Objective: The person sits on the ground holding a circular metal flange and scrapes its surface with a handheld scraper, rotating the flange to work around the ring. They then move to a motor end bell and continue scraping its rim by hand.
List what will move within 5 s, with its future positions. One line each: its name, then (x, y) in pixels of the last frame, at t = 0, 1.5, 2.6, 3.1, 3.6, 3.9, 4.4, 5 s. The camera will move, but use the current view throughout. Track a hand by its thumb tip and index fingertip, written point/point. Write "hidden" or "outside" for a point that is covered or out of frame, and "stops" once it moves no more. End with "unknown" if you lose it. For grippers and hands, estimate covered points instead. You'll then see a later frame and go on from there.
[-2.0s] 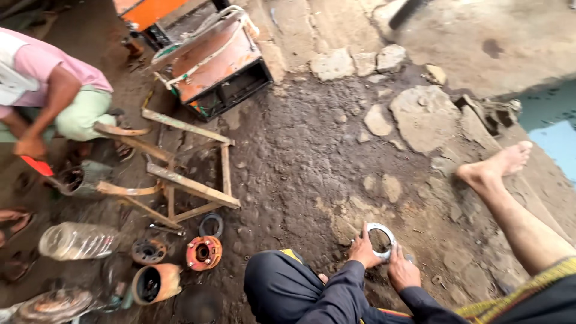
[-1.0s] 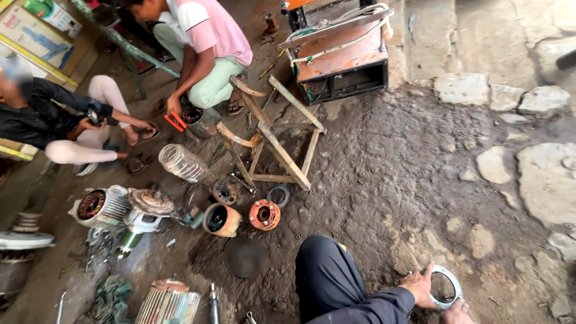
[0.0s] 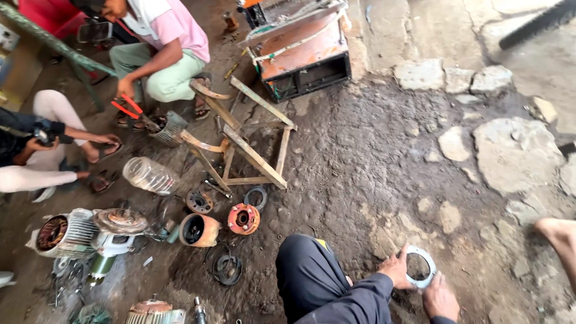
silver metal flange ring: (418, 266) (440, 266) (442, 259) (452, 265) (447, 259) (445, 256) (449, 271) (443, 289)
left hand: (431, 298)/(408, 231) (452, 293)/(429, 233) (446, 287)/(430, 233) (452, 295)/(436, 238) (449, 290)/(435, 235) (449, 288)/(434, 235) (448, 300)/(435, 243) (450, 300)/(414, 265)
right hand: (420, 276)/(440, 256) (451, 275)/(464, 246) (457, 267)/(460, 244) (469, 266)/(473, 243) (461, 257)/(459, 228) (457, 251)/(453, 224) (475, 279)/(467, 259) (504, 321)/(501, 310)

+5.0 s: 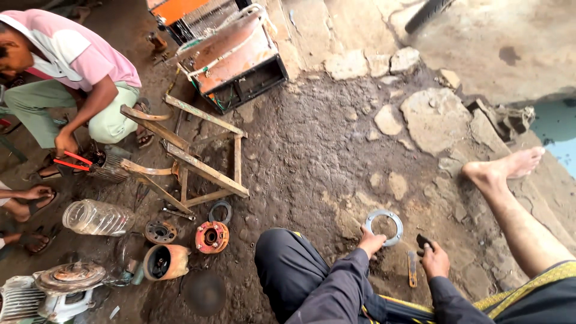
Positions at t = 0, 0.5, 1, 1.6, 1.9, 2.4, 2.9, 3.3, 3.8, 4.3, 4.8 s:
silver metal flange ring: (383, 228) (388, 228) (387, 246) (390, 243) (374, 226) (372, 227) (370, 238) stops
small dark abrasive scraping piece: (424, 241) (419, 246) (416, 253) (412, 253) (404, 244) (405, 257) (403, 258) (403, 259) (406, 257) (404, 256) (407, 259)
left hand: (388, 234)/(360, 218) (384, 224)/(387, 223) (380, 246)/(372, 244) (384, 232)/(379, 227) (365, 218)/(363, 221) (386, 233)/(350, 212) (388, 258)/(350, 211) (387, 258)/(354, 209) (390, 247)/(347, 213) (389, 250)/(347, 214) (389, 252)/(349, 215)
right hand: (423, 233)/(421, 228) (419, 237)/(418, 231) (413, 245)/(411, 239) (405, 242)/(400, 236) (402, 235)/(401, 227) (397, 252)/(405, 241) (398, 248)/(395, 246) (399, 250)/(396, 244) (402, 249)/(398, 241) (398, 247)/(404, 246) (405, 253)/(402, 243)

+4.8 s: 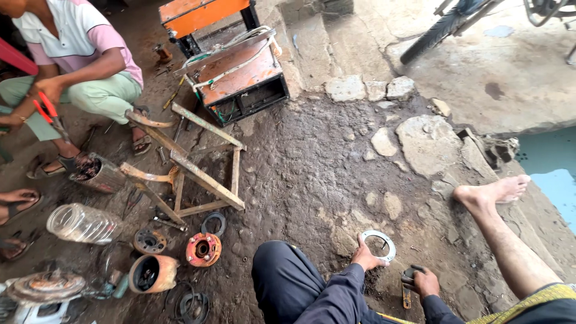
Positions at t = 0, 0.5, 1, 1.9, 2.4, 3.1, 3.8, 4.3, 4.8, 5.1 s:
silver metal flange ring: (377, 247) (376, 246) (377, 246) (376, 239) (373, 230) (376, 225) stops
small dark abrasive scraping piece: (413, 272) (411, 271) (411, 272) (417, 254) (396, 231) (388, 220) (391, 211) stops
left hand: (395, 264)/(353, 226) (394, 263)/(353, 224) (396, 264)/(353, 223) (393, 256)/(356, 222) (387, 245)/(353, 217) (390, 239)/(358, 209) (393, 236)/(361, 207) stops
right hand: (411, 266)/(407, 256) (408, 261)/(402, 254) (407, 259)/(400, 254) (409, 238)/(409, 238) (389, 226)/(386, 219) (386, 222)/(381, 209) (391, 212)/(385, 200) (390, 211)/(388, 199) (395, 216)/(389, 199) (394, 214)/(388, 197)

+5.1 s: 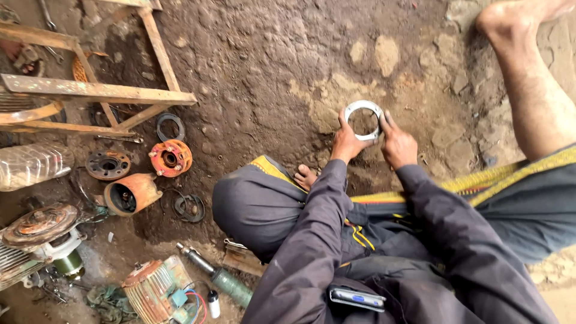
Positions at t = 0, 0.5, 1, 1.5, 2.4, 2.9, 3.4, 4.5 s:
silver metal flange ring: (364, 121) (363, 121) (364, 122) (363, 120) (361, 124) (357, 123) (357, 120) (346, 133)
small dark abrasive scraping piece: (384, 118) (383, 114) (386, 123) (384, 114) (374, 125) (366, 114) hidden hidden
left hand: (381, 140)/(340, 102) (381, 140)/(338, 103) (381, 140)/(339, 102) (381, 140)/(339, 104) (378, 141)/(336, 105) (372, 141)/(334, 104) (373, 138)/(335, 102) (369, 151)/(331, 111)
right hand: (383, 127)/(376, 98) (377, 120)/(378, 95) (385, 126)/(377, 99) (381, 120)/(376, 94) (377, 131)/(366, 108) (365, 126)/(357, 96) (361, 129)/(356, 91) (352, 139)/(349, 135)

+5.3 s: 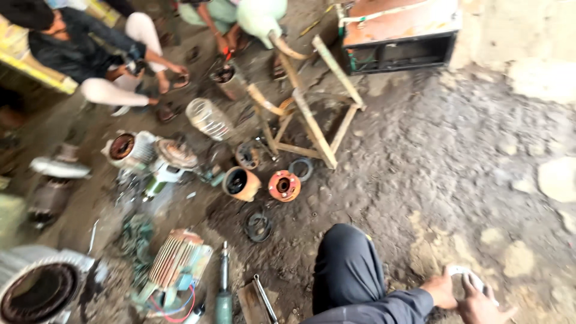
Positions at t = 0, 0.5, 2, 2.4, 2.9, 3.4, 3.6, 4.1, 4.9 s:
silver metal flange ring: (463, 285) (460, 286) (469, 289) (470, 293) (469, 296) (470, 292) (468, 293) stops
left hand: (465, 306)/(452, 253) (467, 314)/(452, 254) (469, 318)/(460, 260) (466, 313)/(458, 266) (456, 310)/(457, 265) (466, 317)/(457, 265) (461, 312)/(457, 262) (466, 318)/(457, 264) (464, 316)/(453, 266)
right hand: (455, 294)/(459, 259) (460, 288)/(460, 257) (472, 284)/(476, 255) (473, 289)/(481, 261) (476, 283)/(479, 256) (480, 284)/(484, 253) (483, 281)/(486, 254) (491, 292)/(496, 263) (492, 299)/(501, 268)

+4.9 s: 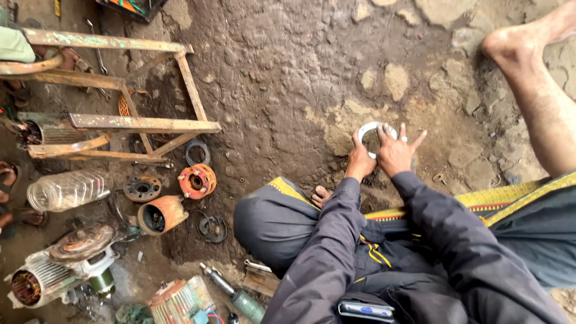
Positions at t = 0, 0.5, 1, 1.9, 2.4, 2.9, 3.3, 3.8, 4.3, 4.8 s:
silver metal flange ring: (376, 140) (371, 139) (366, 137) (375, 137) (373, 140) (376, 138) (377, 142) (380, 144) (376, 143) (400, 175)
small dark abrasive scraping piece: hidden hidden (346, 136) (350, 131) (389, 141) (393, 130) (394, 148) (381, 152) (367, 157) (451, 194)
left hand: (382, 158)/(352, 126) (370, 155)/(347, 128) (372, 153)/(344, 127) (347, 133)/(364, 138) (390, 155)/(354, 132) (392, 154)/(353, 132) (394, 158)/(358, 137) (392, 164)/(356, 129) (370, 155)/(354, 135) (398, 191)/(385, 152)
right hand: (382, 137)/(374, 107) (367, 132)/(356, 104) (345, 133)/(334, 116) (344, 128)/(336, 119) (388, 140)/(378, 117) (394, 135)/(382, 112) (394, 153)/(385, 129) (402, 179)/(392, 157) (373, 164)/(353, 145) (455, 188)/(445, 180)

